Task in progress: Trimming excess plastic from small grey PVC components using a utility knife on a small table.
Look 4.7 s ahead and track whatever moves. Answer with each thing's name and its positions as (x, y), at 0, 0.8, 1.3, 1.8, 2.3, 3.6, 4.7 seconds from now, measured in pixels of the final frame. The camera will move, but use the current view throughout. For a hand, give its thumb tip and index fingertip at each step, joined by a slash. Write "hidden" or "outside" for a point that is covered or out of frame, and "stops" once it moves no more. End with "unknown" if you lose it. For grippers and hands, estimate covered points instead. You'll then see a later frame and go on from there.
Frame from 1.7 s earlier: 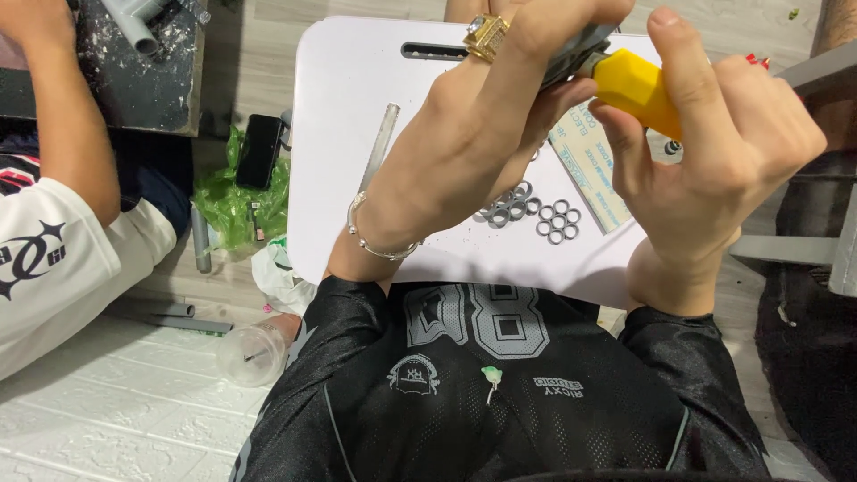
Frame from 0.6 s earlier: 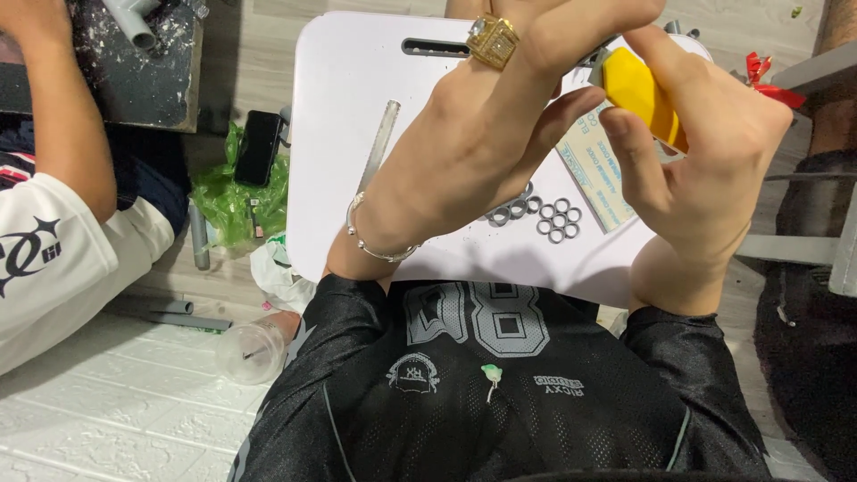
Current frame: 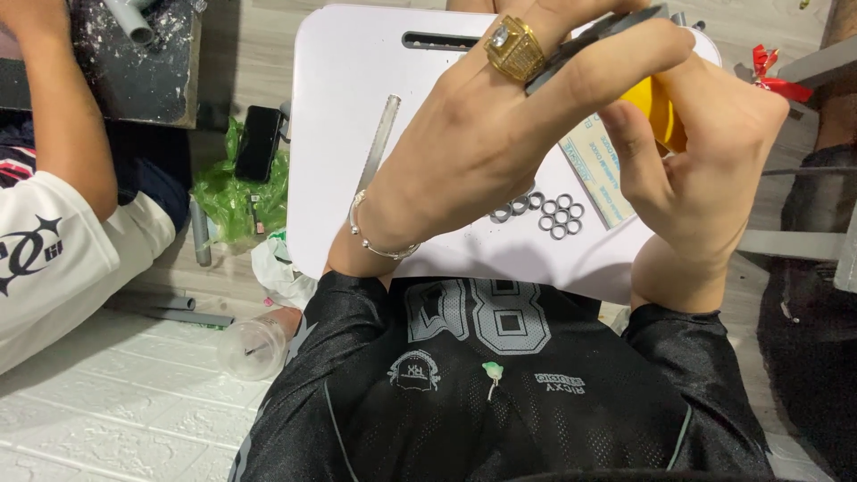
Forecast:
yellow utility knife: (652, 107) (644, 84) (643, 71) (644, 81) (640, 79) (729, 139) (617, 83)
large grey PVC ring cluster: (589, 43) (592, 32) (594, 25) (585, 30) (591, 35) (714, 63) (565, 32)
left hand: (587, 86)/(665, 58) (593, 76)/(639, 17) (593, 74)/outside (589, 81)/outside (604, 64)/outside (687, 98)/(705, 32) (584, 78)/outside
right hand: (596, 89)/(617, 72) (585, 71)/(637, 10) (583, 63)/outside (582, 83)/(639, 12) (578, 78)/(637, 9) (693, 108)/(711, 92) (567, 98)/(602, 29)

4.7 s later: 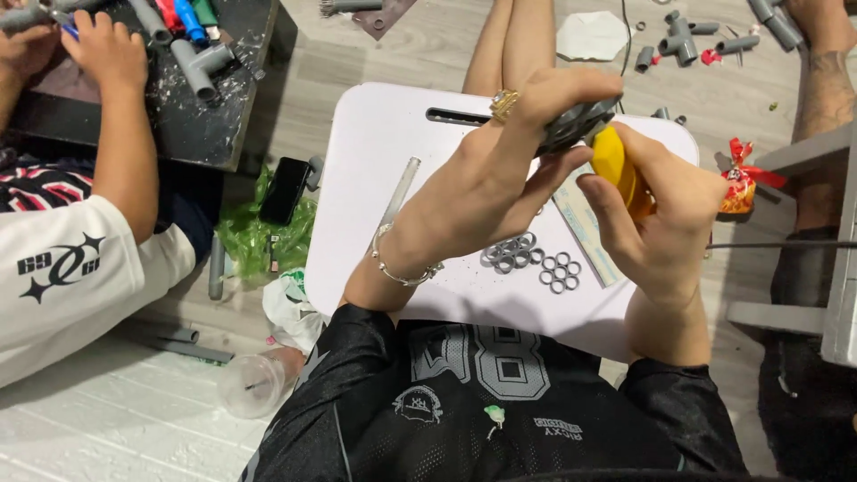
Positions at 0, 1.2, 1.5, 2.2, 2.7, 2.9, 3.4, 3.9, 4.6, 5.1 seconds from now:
large grey PVC ring cluster: (577, 125) (575, 125) (571, 124) (567, 122) (568, 120) (568, 120) (571, 120) (571, 129) (558, 131) (558, 135)
left hand: (590, 157)/(600, 85) (585, 155)/(597, 86) (581, 153)/(593, 87) (580, 151)/(587, 84) (584, 150)/(584, 79) (588, 153)/(586, 78) (586, 158)/(584, 82) (583, 161)/(593, 93) (574, 156)/(572, 88) (589, 178)/(583, 86)
right hand: (576, 171)/(604, 123) (574, 162)/(606, 118) (578, 151)/(617, 109) (582, 144)/(628, 103) (592, 141)/(640, 103) (597, 139)/(646, 105) (579, 164)/(615, 116) (571, 162)/(612, 113) (569, 157)/(613, 107) (575, 173)/(614, 120)

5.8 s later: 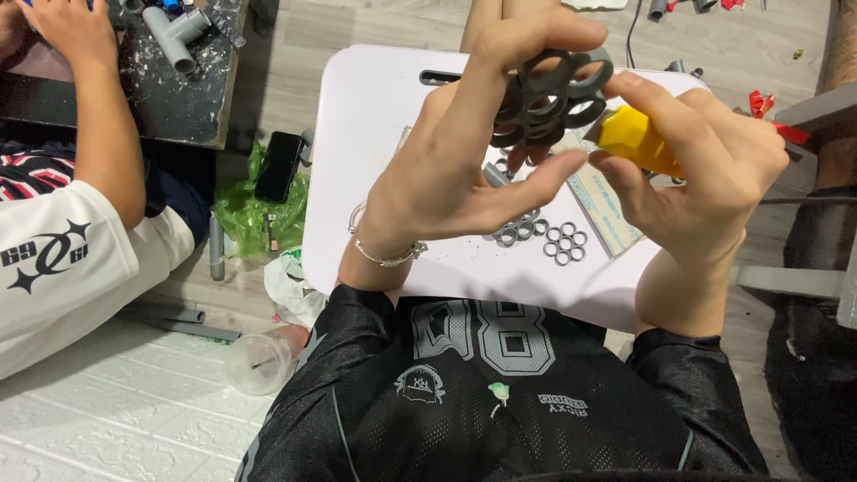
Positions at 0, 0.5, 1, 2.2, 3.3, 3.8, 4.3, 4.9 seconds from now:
yellow utility knife: (633, 139) (620, 141) (615, 138) (646, 128) (642, 129) (652, 137) (649, 140) (633, 145)
large grey PVC ring cluster: (549, 98) (550, 101) (545, 105) (575, 86) (610, 104) (620, 117) (608, 121) (586, 123)
left hand: (578, 158)/(576, 32) (594, 165)/(581, 42) (585, 153)/(575, 50) (612, 157)/(605, 37) (628, 137)/(651, 74) (622, 131)/(650, 94) (625, 147)/(645, 105) (618, 169)/(631, 103)
right hand: (576, 150)/(616, 76) (578, 147)/(617, 76) (572, 137)/(622, 71) (606, 122)/(654, 56) (605, 118)/(668, 50) (614, 118)/(674, 52) (590, 135)/(655, 66) (576, 152)/(632, 75)

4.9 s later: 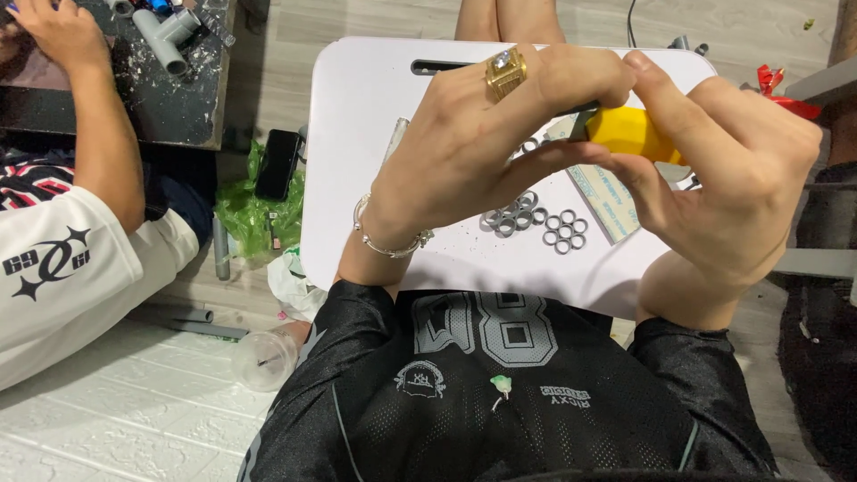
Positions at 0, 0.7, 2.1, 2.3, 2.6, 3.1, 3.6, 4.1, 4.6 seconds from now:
yellow utility knife: (629, 133) (669, 126) (668, 182) (666, 173) (713, 194) (682, 133) (641, 130) (634, 121) (636, 132)
large grey PVC ring cluster: (576, 112) (549, 85) (615, 100) (610, 100) (608, 94) (586, 82) (582, 83) (592, 81) (583, 102)
left hand: (612, 159)/(620, 89) (624, 162)/(584, 46) (606, 137)/(661, 47) (604, 137)/(661, 45) (602, 138)/(644, 34) (597, 134)/(598, 21) (585, 122)/(605, 48) (592, 122)/(621, 48) (574, 150)/(606, 67)
right hand: (571, 142)/(626, 61) (615, 138)/(669, 46) (607, 114)/(637, 109) (599, 116)/(636, 105) (629, 111)/(658, 116) (613, 137)/(673, 68) (605, 130)/(656, 56) (602, 126)/(656, 51) (600, 121)/(654, 46)

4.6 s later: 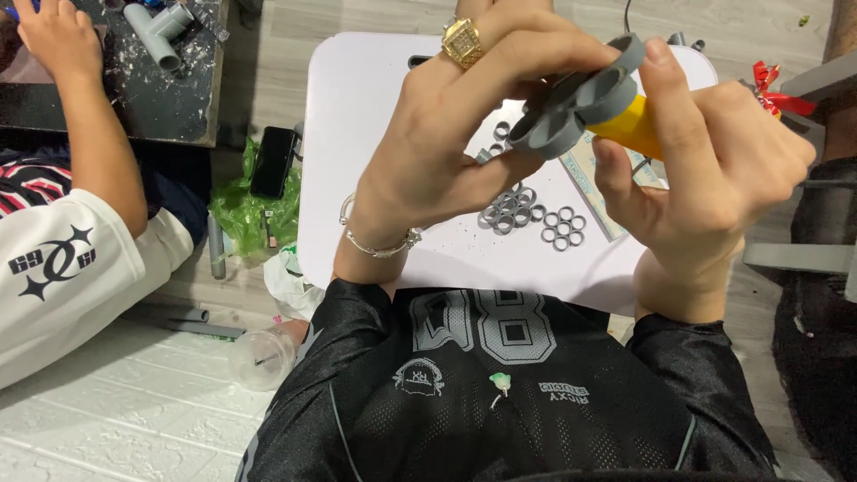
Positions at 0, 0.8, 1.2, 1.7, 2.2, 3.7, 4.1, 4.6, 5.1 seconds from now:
large grey PVC ring cluster: (578, 99) (585, 91) (592, 93) (594, 100) (592, 102) (564, 102) (589, 104) (592, 89) (592, 104)
left hand: (569, 147)/(601, 63) (591, 138)/(610, 54) (604, 145)/(623, 59) (593, 144)/(621, 69) (597, 137)/(622, 77) (595, 134)/(603, 73) (593, 144)/(626, 66) (596, 161)/(615, 52) (607, 164)/(622, 68)
right hand: (596, 117)/(649, 41) (598, 121)/(650, 42) (606, 129)/(649, 58) (603, 124)/(658, 47) (602, 121)/(667, 44) (614, 138)/(666, 47) (613, 137)/(670, 42) (610, 133)/(668, 47) (608, 141)/(655, 54)

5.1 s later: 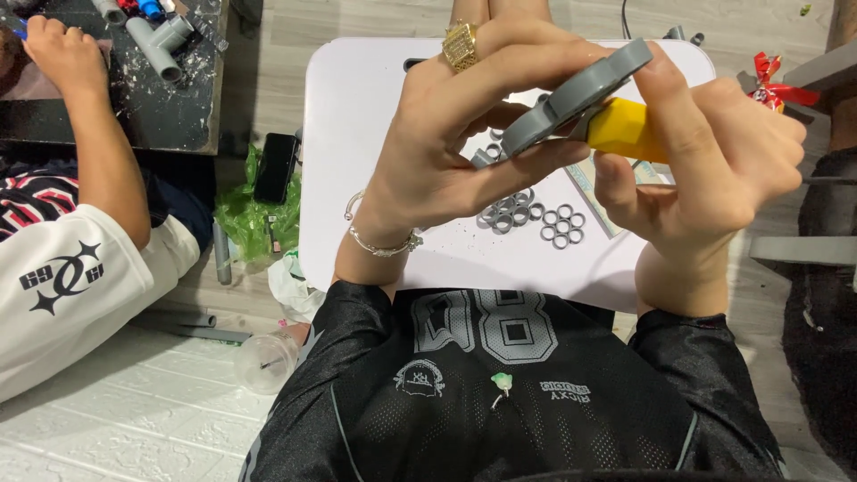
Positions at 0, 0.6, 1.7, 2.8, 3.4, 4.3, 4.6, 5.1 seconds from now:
yellow utility knife: (625, 130) (624, 125) (629, 117) (617, 134) (627, 122) (654, 110) (653, 110) (636, 117)
large grey PVC ring cluster: (574, 99) (576, 95) (577, 98) (561, 106) (559, 107) (563, 25) (568, 33) (611, 54)
left hand: (593, 159)/(600, 63) (596, 153)/(598, 65) (605, 138)/(608, 69) (589, 165)/(588, 75) (594, 155)/(589, 77) (533, 102)/outside (537, 111)/outside (583, 112)/(603, 29)
right hand: (594, 136)/(639, 47) (596, 134)/(640, 42) (598, 122)/(649, 36) (592, 139)/(622, 55) (608, 126)/(644, 36) (620, 129)/(641, 33) (619, 128)/(643, 29) (602, 123)/(625, 48)

